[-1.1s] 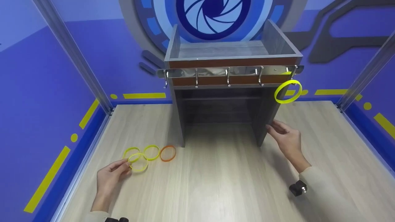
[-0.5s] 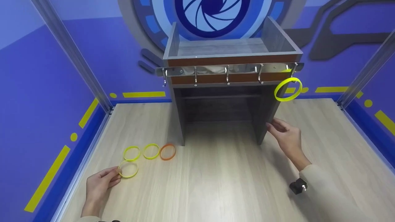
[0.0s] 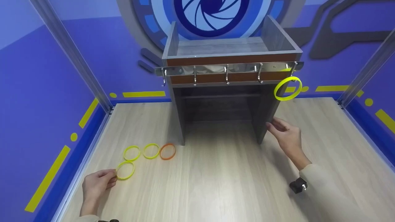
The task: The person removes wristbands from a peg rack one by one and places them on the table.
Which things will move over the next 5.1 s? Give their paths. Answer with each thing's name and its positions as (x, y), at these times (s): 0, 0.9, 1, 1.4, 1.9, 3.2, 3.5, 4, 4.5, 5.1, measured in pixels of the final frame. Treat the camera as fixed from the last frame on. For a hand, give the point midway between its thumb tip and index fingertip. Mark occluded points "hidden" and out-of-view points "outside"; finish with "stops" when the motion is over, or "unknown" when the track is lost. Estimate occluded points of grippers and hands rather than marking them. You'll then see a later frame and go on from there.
left hand: (119, 174) (140, 150) (146, 147) (172, 135) (199, 127) (241, 110) (250, 104) (267, 96) (277, 94) (279, 92)

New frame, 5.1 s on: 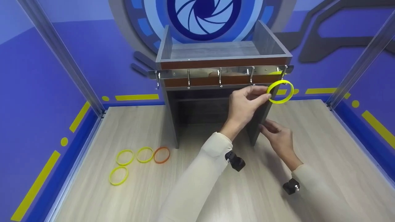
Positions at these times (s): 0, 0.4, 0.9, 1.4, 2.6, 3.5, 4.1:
yellow wristband: (280, 91) (282, 91) (281, 96) (261, 106) (192, 138) (152, 160) (141, 173)
left hand: (271, 95) (271, 94) (269, 98) (251, 108) (186, 141) (146, 163) (135, 176)

